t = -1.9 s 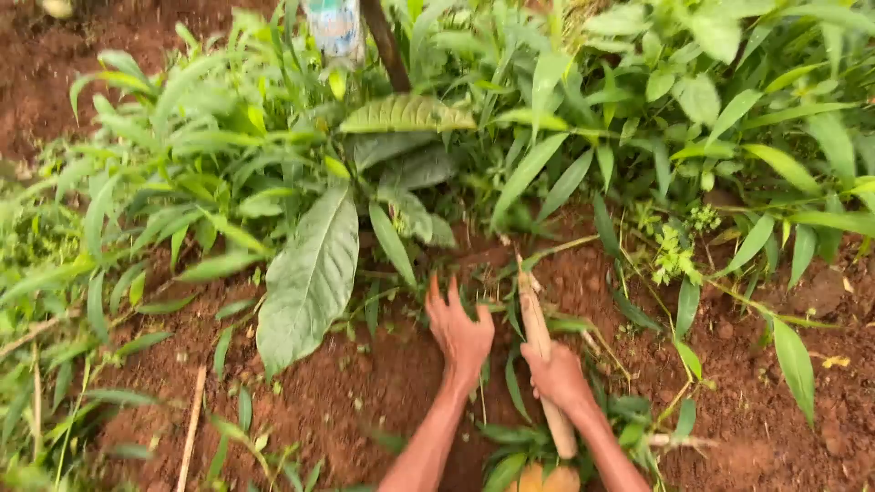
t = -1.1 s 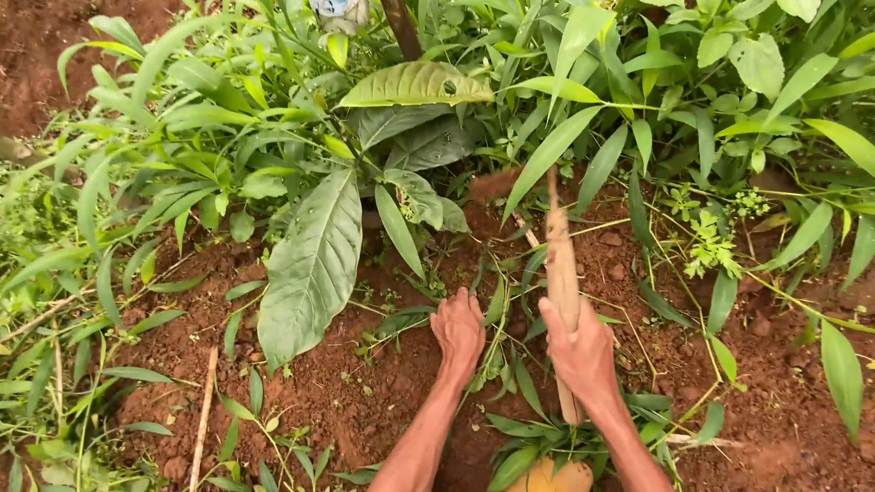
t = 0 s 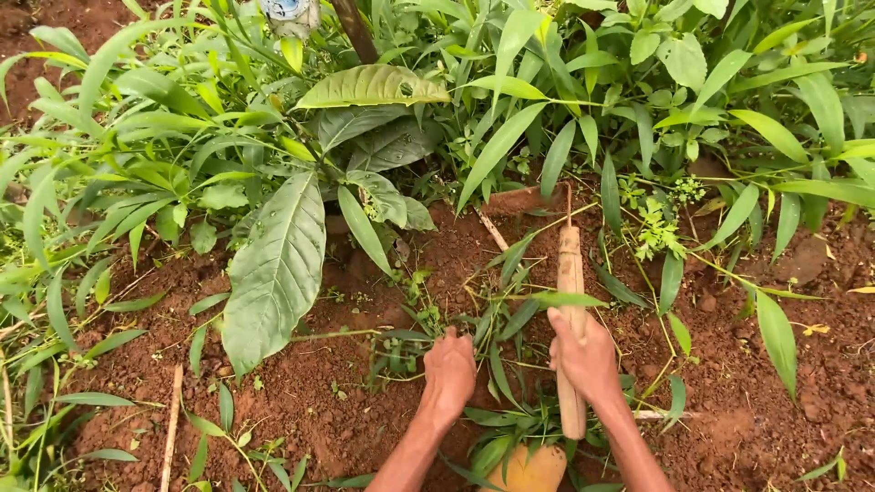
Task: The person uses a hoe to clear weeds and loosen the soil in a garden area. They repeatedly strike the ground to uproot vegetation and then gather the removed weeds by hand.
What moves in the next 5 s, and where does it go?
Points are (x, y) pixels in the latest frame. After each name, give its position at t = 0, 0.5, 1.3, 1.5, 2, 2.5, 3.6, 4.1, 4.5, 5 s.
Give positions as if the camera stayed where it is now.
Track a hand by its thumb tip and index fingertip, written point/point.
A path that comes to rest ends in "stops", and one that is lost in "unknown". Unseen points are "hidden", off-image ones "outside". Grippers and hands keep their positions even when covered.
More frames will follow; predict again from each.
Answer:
small hoe with wooden handle: (570, 271) (613, 373) (571, 294) (531, 338) (599, 297) (576, 304) (595, 303) (606, 295) (565, 268) (505, 209)
left hand: (456, 366)/(465, 378) (467, 274)/(435, 253) (461, 311)/(465, 309) (462, 312)/(466, 303) (468, 288)/(469, 288) (466, 272)/(470, 286) (496, 278)/(479, 282) (471, 224)/(472, 188) (451, 222)/(444, 197) (456, 225)/(464, 238)
right hand: (555, 314)/(550, 326) (614, 424)/(621, 431) (556, 346)/(557, 350) (527, 386)/(535, 391) (582, 339)/(584, 344) (562, 344)/(566, 346) (573, 335)/(572, 348) (584, 329)/(582, 335) (548, 306)/(549, 316) (490, 240)/(504, 249)

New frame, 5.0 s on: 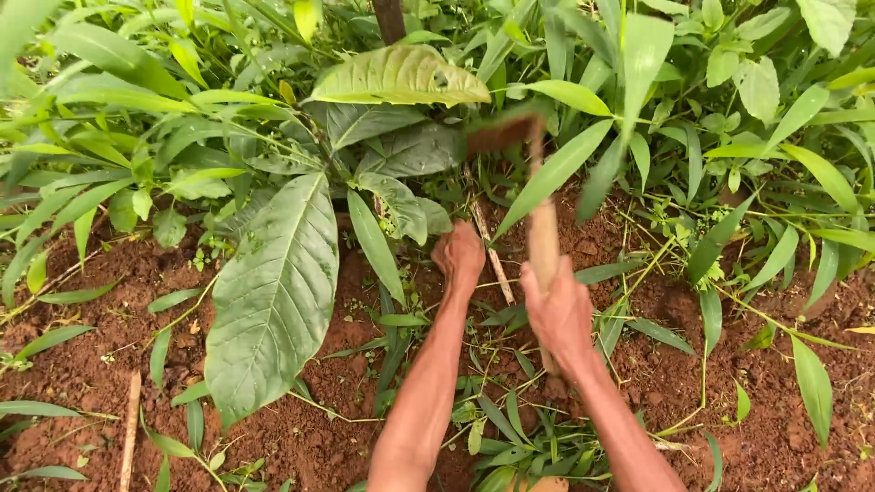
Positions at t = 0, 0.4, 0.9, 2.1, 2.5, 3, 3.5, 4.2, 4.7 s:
small hoe with wooden handle: (543, 235) (555, 223) (541, 272) (567, 230) (542, 305) (544, 261) (598, 316) (639, 305) (630, 294)
left hand: (467, 232)/(475, 247) (462, 231)/(477, 248) (472, 237)/(486, 258) (479, 251)/(483, 264) (481, 292)/(491, 315) (534, 354)/(520, 364) (514, 235)/(514, 225) (527, 217)/(509, 175) (524, 224)/(516, 191)
right hand: (524, 269)/(536, 278) (539, 258)/(545, 266) (527, 308)/(535, 316) (539, 272)/(544, 277) (535, 349)/(540, 350) (531, 294)/(539, 303) (586, 358)/(590, 364) (616, 344)/(614, 351) (607, 332)/(603, 346)

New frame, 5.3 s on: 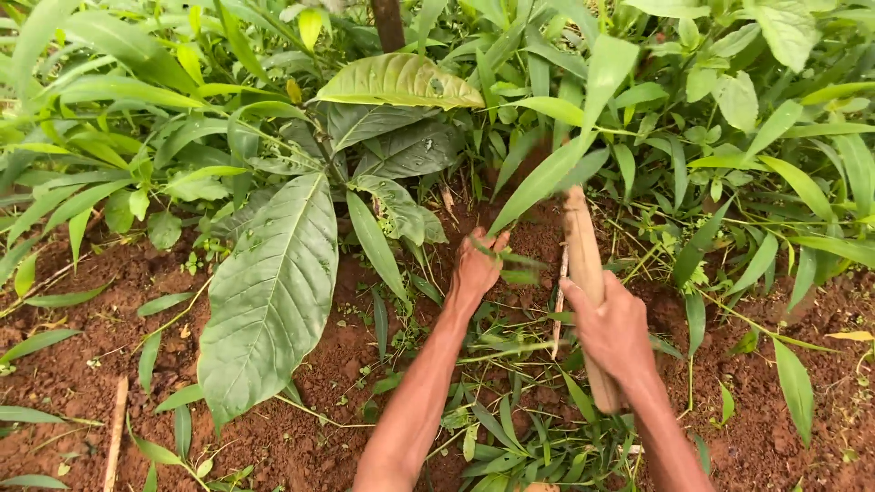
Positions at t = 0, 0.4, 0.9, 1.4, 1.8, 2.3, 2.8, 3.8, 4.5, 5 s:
small hoe with wooden handle: (582, 243) (548, 266) (564, 243) (565, 310) (601, 291) (634, 298) (621, 255) (551, 269) (660, 356) (716, 318)
left hand: (508, 233)/(501, 244) (504, 262)/(499, 283) (494, 281)/(485, 298) (508, 347)/(526, 347) (467, 349)/(516, 299) (516, 207)/(481, 183) (499, 268)/(493, 282) (502, 308)/(498, 319) (549, 297)/(557, 272) (572, 225)/(557, 224)
right hand: (566, 286)/(578, 299) (540, 309)/(549, 317) (547, 275)/(552, 282) (559, 347)/(587, 338) (590, 336)/(594, 338) (612, 335)/(608, 345) (599, 295)/(602, 311) (534, 308)/(540, 329) (653, 405)/(652, 410) (688, 357)/(680, 363)

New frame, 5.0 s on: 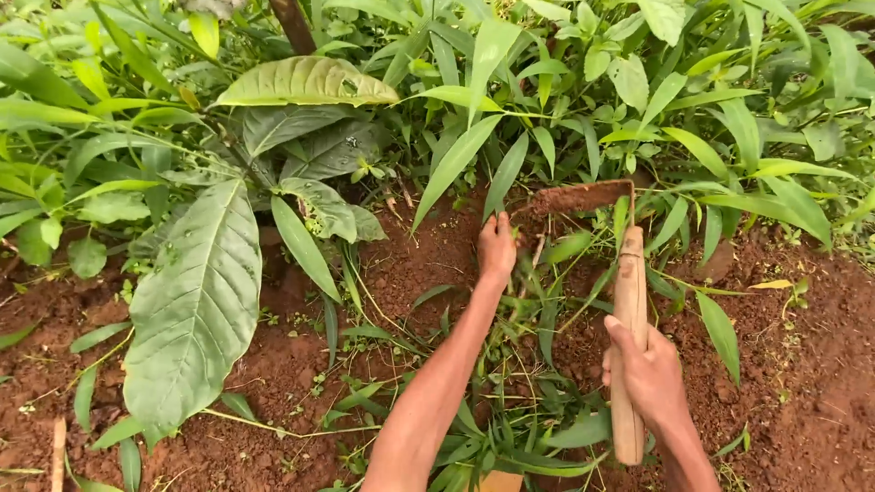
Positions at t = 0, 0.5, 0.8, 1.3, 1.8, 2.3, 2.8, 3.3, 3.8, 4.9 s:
small hoe with wooden handle: (630, 284) (577, 272) (624, 338) (653, 353) (622, 294) (553, 214) (555, 216) (604, 163) (547, 223) (551, 246)
bunch of green weeds: (520, 424) (516, 431) (503, 415) stops
left hand: (503, 215)/(492, 217) (515, 412)/(512, 423) (535, 309)/(530, 321) (525, 220)/(557, 209) (499, 177)/(528, 158) (519, 200)/(511, 219) (512, 199)/(509, 203) (514, 196)/(510, 208) (514, 198)/(516, 206) (508, 228)/(513, 244)
right hand: (610, 324)/(606, 331) (568, 305)/(577, 316) (618, 377)/(628, 386) (636, 391)/(631, 408) (599, 332)/(594, 356) (534, 249)/(545, 260) (529, 254)/(559, 258) (580, 185)/(575, 199) (529, 251)/(541, 262) (541, 284)/(547, 281)

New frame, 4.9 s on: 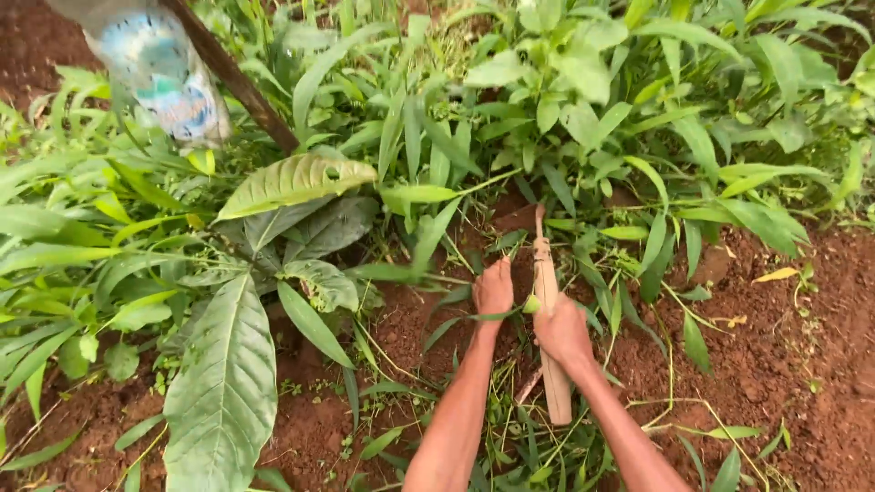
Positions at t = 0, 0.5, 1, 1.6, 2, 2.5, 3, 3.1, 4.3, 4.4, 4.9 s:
small hoe with wooden handle: (544, 276) (569, 320) (545, 268) (548, 292) (573, 357) (593, 346) (628, 351) (631, 367) (588, 310) (597, 325) (626, 382)
left hand: (503, 263)/(512, 276) (484, 281)/(490, 309) (489, 289)/(498, 300) (501, 330)/(507, 350) (508, 357)/(511, 379) (520, 373)/(511, 369) (542, 332)/(522, 308) (546, 325)/(538, 310) (536, 294)/(540, 302) (533, 296)/(530, 297) (452, 270)/(453, 259)
right hand: (541, 314)/(547, 310) (557, 346)/(577, 344) (536, 292)/(537, 282) (535, 317)/(541, 342) (566, 377)/(572, 400) (593, 368)/(588, 391) (619, 364)/(645, 405) (628, 393)/(633, 414) (577, 325)/(584, 349) (586, 340)/(589, 366) (621, 415)/(634, 428)

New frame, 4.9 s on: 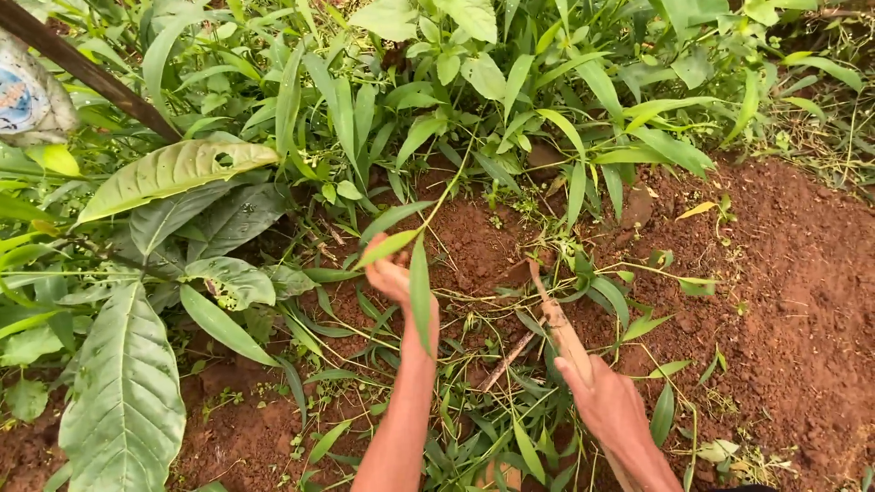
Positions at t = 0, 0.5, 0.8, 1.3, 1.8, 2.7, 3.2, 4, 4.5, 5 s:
small hoe with wooden handle: (565, 335) (578, 215) (617, 259) (746, 335) (553, 234) (611, 346) (502, 266) (442, 292) (475, 342) (370, 341)
thin pale stick: (507, 361) (507, 361) (507, 361) (507, 361) (507, 361) (566, 396) (604, 408) stops
bunch of green weeds: (499, 430) (499, 430) (499, 430) (499, 430) (499, 430) (511, 415) (542, 435) (518, 442) (475, 466) (475, 466)
left hand: (381, 250)/(381, 238) (481, 230)/(458, 217) (461, 234)/(462, 234) (490, 245)/(495, 247) (473, 250)/(482, 252) (507, 340)/(486, 330) (564, 407)/(539, 387) (519, 436)/(486, 411) (360, 369)/(322, 352) (348, 380)/(346, 364)
right hand: (561, 368)/(577, 378) (569, 232)/(578, 257) (614, 274)/(613, 300) (739, 353)/(742, 394) (545, 226)/(554, 187) (615, 385)/(632, 400) (496, 275)/(510, 312) (443, 315)/(451, 324) (485, 364)/(497, 374) (374, 367)/(394, 362)

